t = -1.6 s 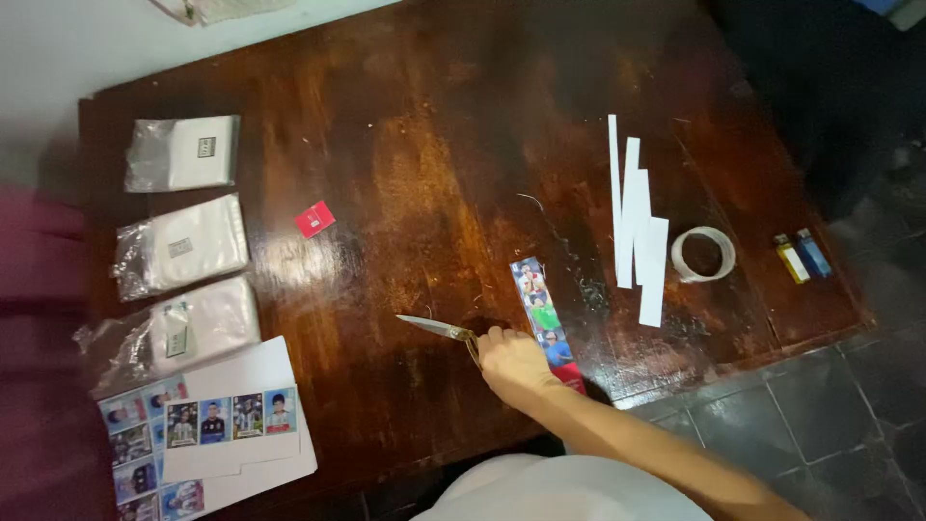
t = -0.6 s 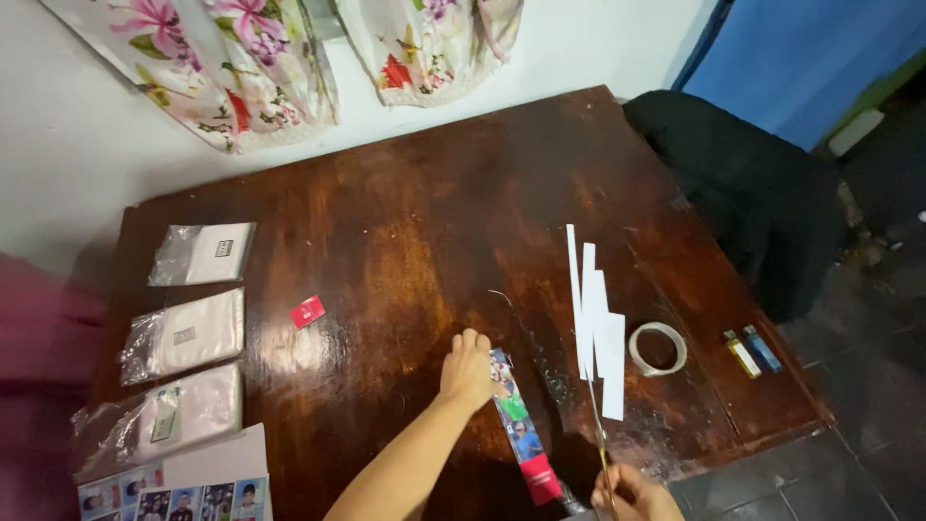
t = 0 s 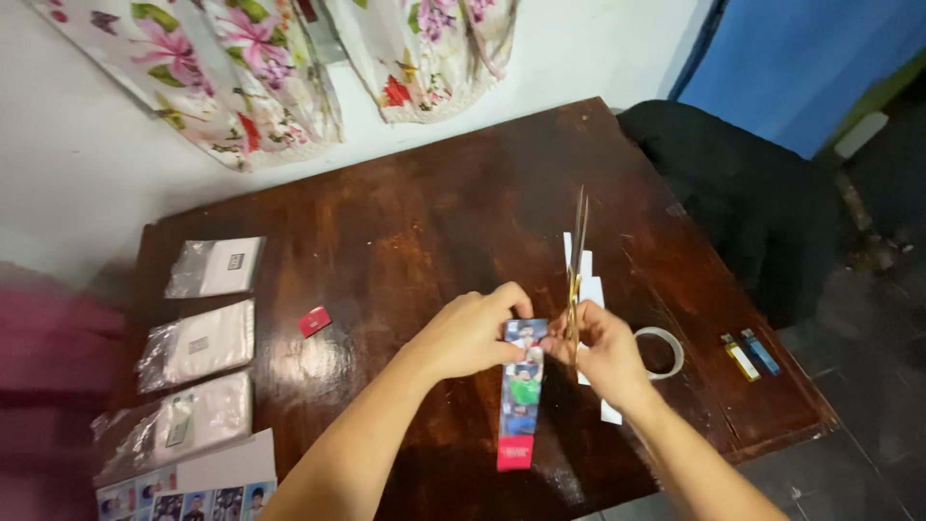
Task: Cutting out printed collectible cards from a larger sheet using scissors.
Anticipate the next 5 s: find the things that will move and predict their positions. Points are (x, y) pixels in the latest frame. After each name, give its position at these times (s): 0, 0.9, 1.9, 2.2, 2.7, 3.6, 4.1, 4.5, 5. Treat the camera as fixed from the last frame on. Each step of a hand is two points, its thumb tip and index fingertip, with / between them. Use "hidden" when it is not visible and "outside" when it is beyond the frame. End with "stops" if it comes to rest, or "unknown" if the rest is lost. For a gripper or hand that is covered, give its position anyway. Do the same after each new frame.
gold-handled scissors: (574, 282) (552, 296) (530, 344) (533, 285) (632, 261) (478, 393) (448, 371) (458, 367) (467, 367)
card strip with red end: (521, 394) (383, 369) (306, 394) (379, 365) (431, 328) (266, 361) (301, 367) (315, 362) (327, 362)
left hand: (522, 354)/(519, 314) (452, 352)/(452, 347) (401, 349)/(399, 341) (459, 327)/(452, 324) (493, 311)/(491, 307) (362, 330)/(359, 322) (395, 342)/(395, 331) (407, 338)/(406, 328) (418, 338)/(414, 329)
right hand: (547, 349)/(562, 338) (503, 351)/(519, 345) (500, 404)/(506, 397) (491, 341)/(510, 331) (585, 309)/(591, 304) (485, 455)/(505, 443) (456, 430)/(469, 427) (464, 427)/(478, 428) (473, 429)/(486, 427)

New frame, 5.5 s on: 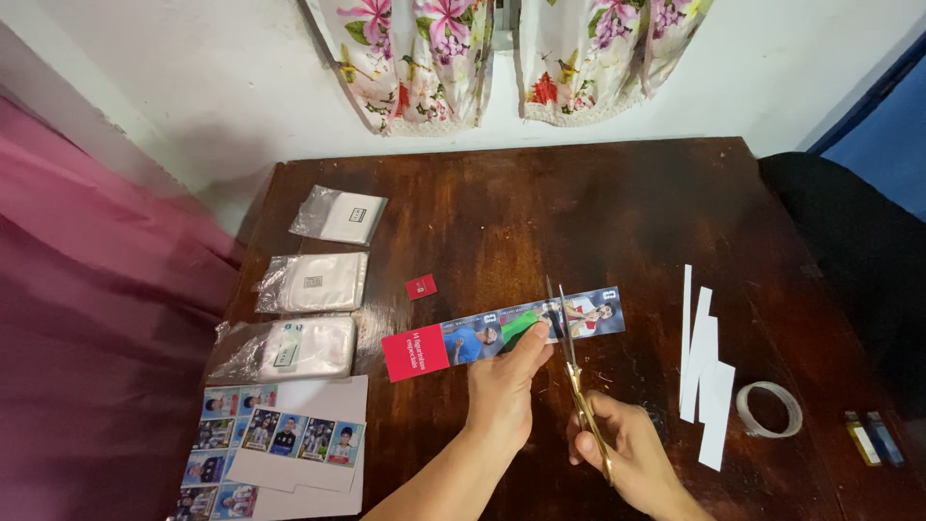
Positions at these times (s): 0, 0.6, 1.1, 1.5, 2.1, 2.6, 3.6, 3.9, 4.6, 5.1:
gold-handled scissors: (573, 372) (572, 373) (569, 371) (568, 371) (547, 373) (531, 382) (593, 354) (602, 407) (612, 401) (639, 308)
card strip with red end: (502, 331) (501, 333) (499, 332) (496, 332) (487, 340) (446, 354) (512, 330) (514, 295) (501, 288) (514, 351)
left hand: (538, 331)/(531, 320) (537, 330)/(533, 320) (534, 330)/(532, 319) (534, 330)/(528, 316) (519, 337)/(518, 334) (490, 348)/(487, 348) (531, 368)/(532, 359) (520, 341)/(521, 338) (531, 338)/(529, 338) (527, 365)/(529, 355)
right hand: (576, 434)/(577, 436) (574, 434)/(578, 441) (566, 434)/(578, 445) (564, 434)/(577, 445) (541, 422)/(556, 436) (524, 412)/(533, 429) (564, 413)/(565, 410) (614, 477)/(603, 471) (607, 475)/(598, 468) (589, 376)/(597, 365)

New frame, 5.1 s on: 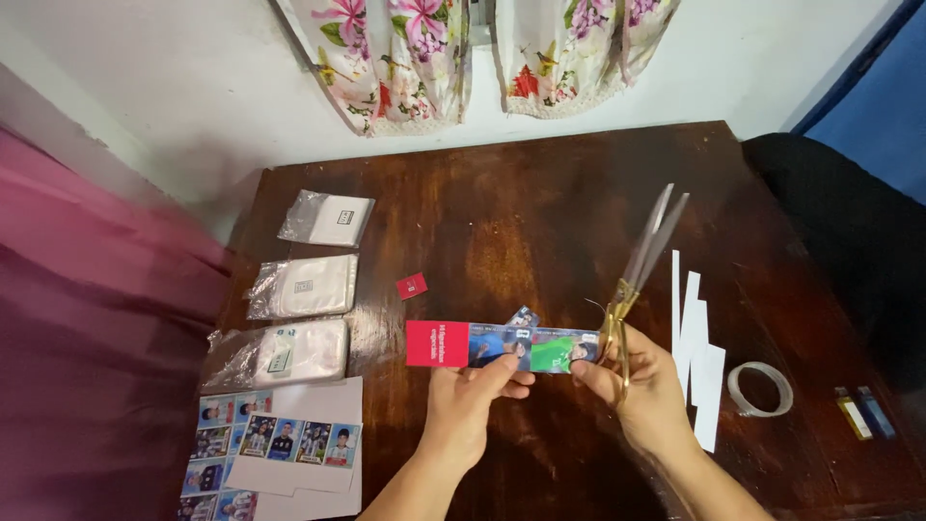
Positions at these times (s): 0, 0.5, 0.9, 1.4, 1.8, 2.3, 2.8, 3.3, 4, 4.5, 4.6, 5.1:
gold-handled scissors: (622, 298) (587, 395) (555, 387) (557, 384) (561, 383) (560, 385) (559, 384) (548, 381) (520, 372) (541, 383) (543, 387) (550, 385)
card strip with red end: (502, 347) (483, 324) (506, 334) (511, 337) (518, 337) (516, 339) (511, 341) (500, 339) (488, 344) (469, 331) (472, 326) (528, 329)
left hand: (515, 360)/(517, 350) (494, 337)/(493, 325) (517, 347)/(515, 336) (522, 350)/(518, 340) (529, 351)/(525, 345) (527, 352)/(523, 343) (523, 351)/(522, 342) (512, 348)/(511, 342) (477, 349)/(482, 349) (455, 347)/(460, 342) (458, 342)/(464, 334) (506, 351)/(510, 341)
right hand: (577, 367)/(584, 356) (596, 461)/(578, 446) (566, 460)/(559, 449) (568, 458)/(560, 444) (576, 459)/(565, 448) (575, 457)/(566, 450) (567, 456)/(568, 456) (549, 447)/(563, 454) (517, 401)/(529, 420) (536, 423)/(548, 436) (540, 433)/(550, 442) (554, 444)/(558, 450)

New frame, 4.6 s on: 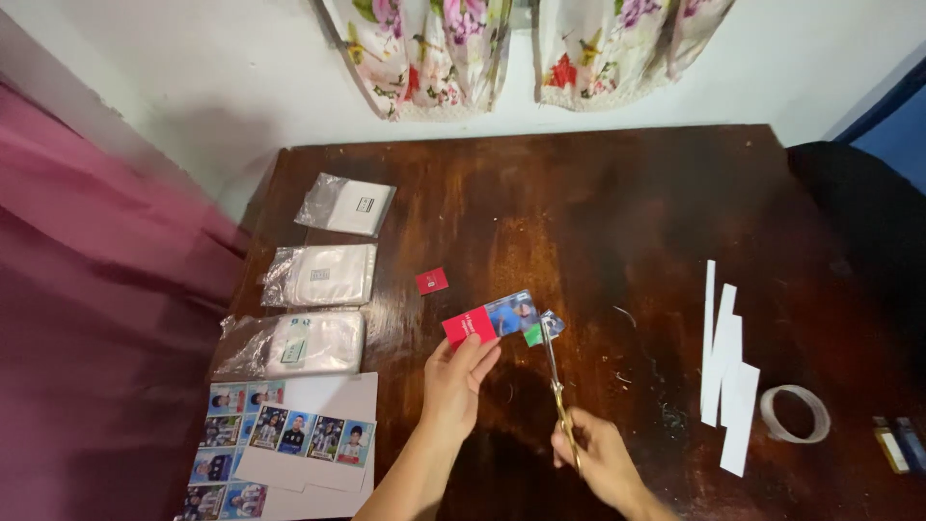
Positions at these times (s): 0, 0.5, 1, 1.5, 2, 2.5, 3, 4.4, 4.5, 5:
gold-handled scissors: (557, 388) (569, 390) (574, 394) (575, 396) (574, 394) (573, 392) (562, 381) (634, 395) (638, 401) (641, 410)
card strip with red end: (489, 321) (551, 332) (558, 339) (557, 341) (556, 339) (553, 339) (544, 332) (539, 322) stops
left hand: (473, 337)/(479, 329) (526, 353)/(531, 342) (536, 359)/(540, 348) (535, 360)/(538, 351) (534, 360)/(538, 350) (534, 358)/(538, 350) (530, 351)/(523, 335) (542, 340)/(520, 312) (541, 343)/(519, 314) (532, 339)/(518, 311)
right hand: (551, 435)/(560, 444) (570, 452)/(572, 456) (584, 462)/(580, 463) (585, 464)/(583, 465) (578, 463)/(584, 467) (573, 460)/(585, 468) (560, 429)/(571, 442) (627, 430)/(634, 450) (630, 437)/(636, 456) (634, 449)/(640, 467)

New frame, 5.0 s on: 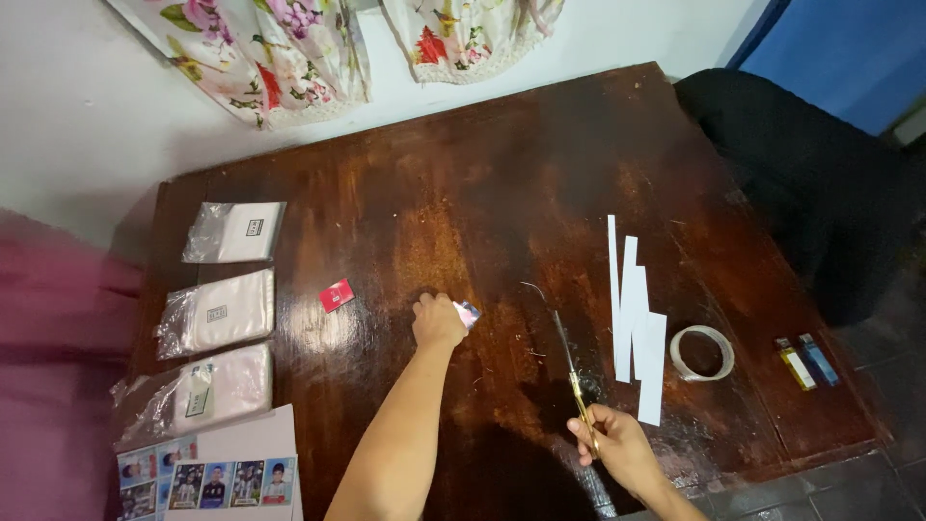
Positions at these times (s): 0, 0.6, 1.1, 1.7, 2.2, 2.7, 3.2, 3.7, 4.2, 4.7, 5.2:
gold-handled scissors: (574, 381) (575, 384) (540, 353) (449, 393) (415, 409) (390, 410) (478, 377) (560, 457) (630, 443) (726, 465) (767, 473)
card strip with red end: (466, 313) (469, 314) (465, 360) (404, 432) (367, 441) (335, 438) (339, 348) (349, 329) (359, 322) stops
left hand: (463, 332)/(445, 307) (456, 326)/(457, 314) (479, 351)/(478, 334) (456, 368)/(473, 361) (433, 389)/(446, 376) (417, 401)/(419, 400) (362, 341)/(361, 336) (361, 324)/(357, 317) (470, 453)/(428, 392) (580, 315)/(538, 272) (543, 326)/(527, 314)
right hand: (573, 420)/(582, 436) (574, 425)/(582, 441) (518, 418)/(540, 366) (464, 423)/(462, 379) (433, 432)/(433, 394) (416, 428)/(412, 394) (471, 432)/(492, 391) (547, 511)/(572, 472) (603, 495)/(626, 469) (700, 514)/(714, 491) outside/(745, 498)

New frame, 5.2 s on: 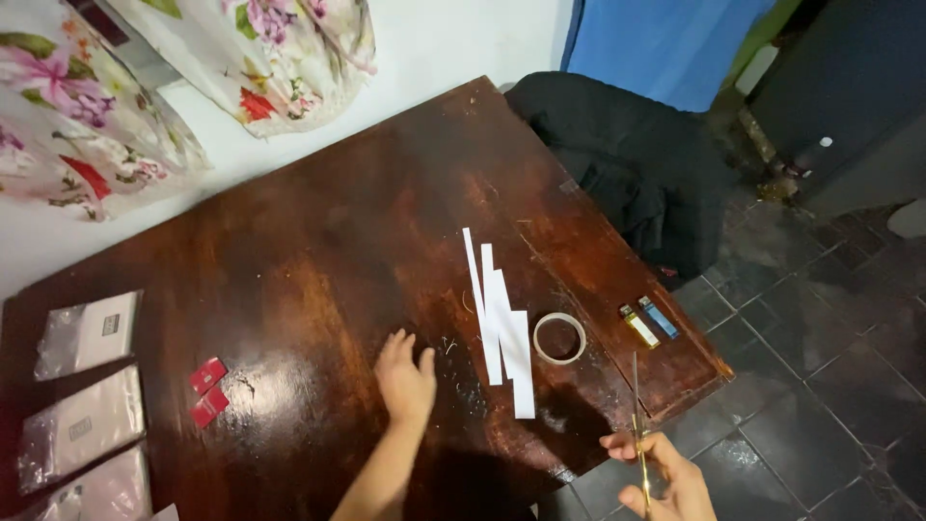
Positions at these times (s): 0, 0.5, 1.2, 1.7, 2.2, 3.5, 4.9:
gold-handled scissors: (638, 427) (633, 429) (551, 393) (432, 435) (410, 442) (471, 397) (500, 404)
white sheet with four player cards: outside outside outside outside outside (1, 462) (77, 479)
left hand: (431, 345)/(416, 336) (458, 303)/(448, 290) (258, 457)/(247, 465) outside outside (337, 372)/(304, 321) (372, 384)/(342, 324)
right hand: (620, 487)/(628, 455) (619, 489)/(626, 459) (549, 456)/(549, 429) (442, 495)/(445, 458) (418, 508)/(429, 464) (490, 474)/(494, 457) (527, 484)/(525, 462)

